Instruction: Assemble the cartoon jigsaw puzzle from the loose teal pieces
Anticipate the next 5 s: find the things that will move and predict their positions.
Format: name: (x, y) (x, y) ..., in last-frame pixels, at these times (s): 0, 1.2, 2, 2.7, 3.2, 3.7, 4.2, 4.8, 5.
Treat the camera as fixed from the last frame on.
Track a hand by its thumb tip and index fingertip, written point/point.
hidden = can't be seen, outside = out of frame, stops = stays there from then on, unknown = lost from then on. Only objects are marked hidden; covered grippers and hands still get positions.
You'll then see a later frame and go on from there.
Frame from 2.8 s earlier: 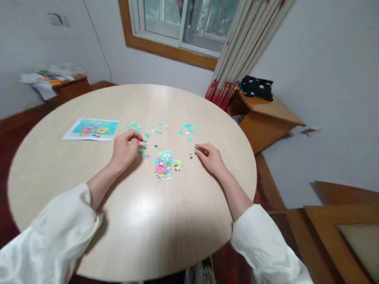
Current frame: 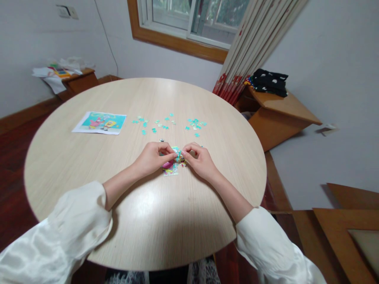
left hand: (177, 155)/(173, 158) (174, 163)/(174, 164) (171, 161)/(181, 166) (169, 160)/(182, 160) (152, 143)/(161, 143) (148, 141)/(150, 139) (151, 147)/(152, 147) stops
right hand: (181, 152)/(182, 157) (180, 161)/(182, 163) (191, 148)/(195, 154) (206, 143)/(204, 145) (202, 149)/(198, 147) (203, 149)/(199, 148) (203, 148)/(199, 148) (204, 147)/(201, 148) (205, 146)/(202, 146)

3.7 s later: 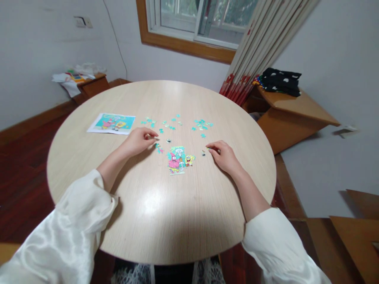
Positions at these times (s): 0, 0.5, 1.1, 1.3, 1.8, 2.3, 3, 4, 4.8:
puzzle piece with black and white patch: (169, 140) (169, 140) (169, 140) (169, 140) (169, 140) (166, 142) (164, 139) (191, 152) (210, 143)
teal puzzle piece: (158, 146) (157, 145) (157, 145) (157, 145) (159, 138) hidden hidden (158, 142) (158, 142)
left hand: (155, 141)/(157, 139) (158, 147)/(159, 147) (157, 146)/(158, 146) (157, 146)/(159, 146) (159, 138)/(162, 138) (164, 143)/(164, 144) (163, 134)/(163, 139) (184, 149)/(188, 150) (171, 142)/(174, 130)
right hand: (209, 149)/(205, 149) (209, 149)/(205, 149) (210, 148)/(207, 148) (211, 146)/(208, 147) (212, 146)/(208, 148) (212, 146)/(208, 147) (212, 145)/(209, 145) (192, 155)/(192, 153) (213, 142)/(206, 140)

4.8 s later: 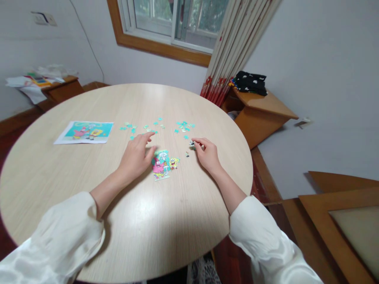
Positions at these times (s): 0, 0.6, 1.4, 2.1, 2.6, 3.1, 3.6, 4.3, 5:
teal patterned puzzle piece: hidden hidden (191, 150) (175, 163) (172, 166) (175, 162) (172, 161) (170, 160) (183, 153)
left hand: (154, 147)/(155, 134) (147, 145)/(144, 128) (158, 167)/(174, 165) (157, 168)/(172, 170) (157, 168)/(171, 170) (157, 168)/(171, 170) (170, 160)/(172, 160) (173, 165)/(175, 155) (144, 136)/(143, 143)
right hand: (195, 143)/(189, 142) (194, 146)/(192, 145) (193, 145)/(191, 148) (178, 164)/(174, 165) (174, 171)/(169, 174) (179, 165)/(174, 167) (176, 166)/(171, 169) (176, 161)/(172, 159) (183, 149)/(180, 148)

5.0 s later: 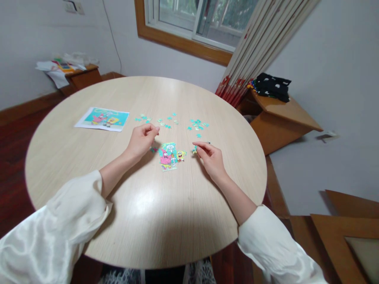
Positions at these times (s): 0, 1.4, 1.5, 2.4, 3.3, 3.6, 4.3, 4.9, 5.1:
teal patterned puzzle piece: (194, 151) (209, 148) stops
puzzle piece with black and white patch: (209, 143) (209, 143) (209, 143) (209, 143) (209, 144) (211, 144) (212, 144) (216, 143) (218, 143)
left hand: (158, 129)/(157, 136) (138, 129)/(139, 128) (135, 128)/(137, 126) (131, 126)/(133, 125) (129, 126)/(134, 124) (131, 126)/(134, 124) (133, 126)/(137, 125) (133, 126)/(138, 125) (142, 129)/(147, 127)
right hand: (196, 147)/(192, 146) (210, 143)/(206, 141) (210, 143)/(205, 141) (222, 142)/(216, 137) (209, 142)/(206, 144) (210, 144)/(209, 143) (211, 145)/(210, 144) (219, 141)/(214, 143) (222, 140)/(216, 138)

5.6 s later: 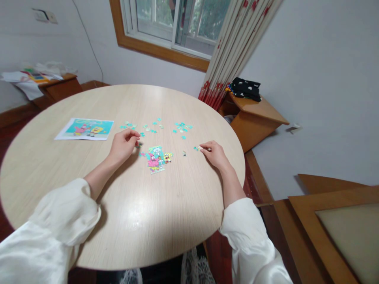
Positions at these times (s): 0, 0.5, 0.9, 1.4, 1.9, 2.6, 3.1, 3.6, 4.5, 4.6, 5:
puzzle piece with black and white patch: (201, 149) (183, 146) (167, 157) (167, 165) stops
left hand: (135, 139)/(139, 138) (154, 145)/(155, 145) (169, 157)/(165, 162) (161, 158)/(153, 162) (161, 165)/(155, 165) (163, 166)/(155, 166) (164, 163)/(155, 165) (148, 146)/(147, 149) (137, 141)/(137, 140) (137, 141)/(138, 140) (154, 154)/(159, 154)
right hand: (200, 149)/(198, 148) (183, 143)/(184, 150) (167, 155)/(171, 160) (169, 162)/(170, 166) (167, 164)/(171, 168) (167, 164)/(172, 168) (172, 155)/(180, 162) (194, 141)/(199, 149) (182, 157)/(180, 153) (182, 155)/(180, 154) (184, 148)/(181, 151)

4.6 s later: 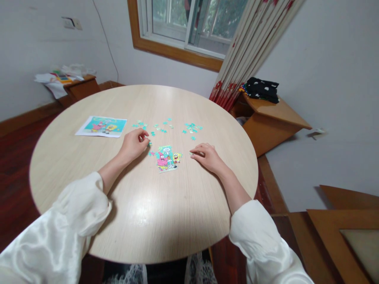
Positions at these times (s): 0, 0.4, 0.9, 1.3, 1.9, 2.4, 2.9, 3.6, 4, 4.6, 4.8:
puzzle piece with black cartoon shoe: (192, 155) (192, 150) (180, 163) (179, 166) stops
left hand: (148, 140)/(148, 138) (163, 153)/(168, 154) (162, 165)/(176, 171) (162, 166)/(175, 171) (161, 165)/(175, 170) (160, 164)/(175, 167) (154, 148)/(162, 150) (138, 134)/(142, 137) (145, 136)/(145, 134) (148, 143)/(152, 144) (150, 144)/(149, 141)
right hand: (191, 156)/(189, 154) (194, 149)/(190, 151) (180, 165)/(179, 167) (177, 168)/(178, 171) (185, 164)/(179, 167) (194, 155)/(188, 157) (208, 144)/(203, 143) stops

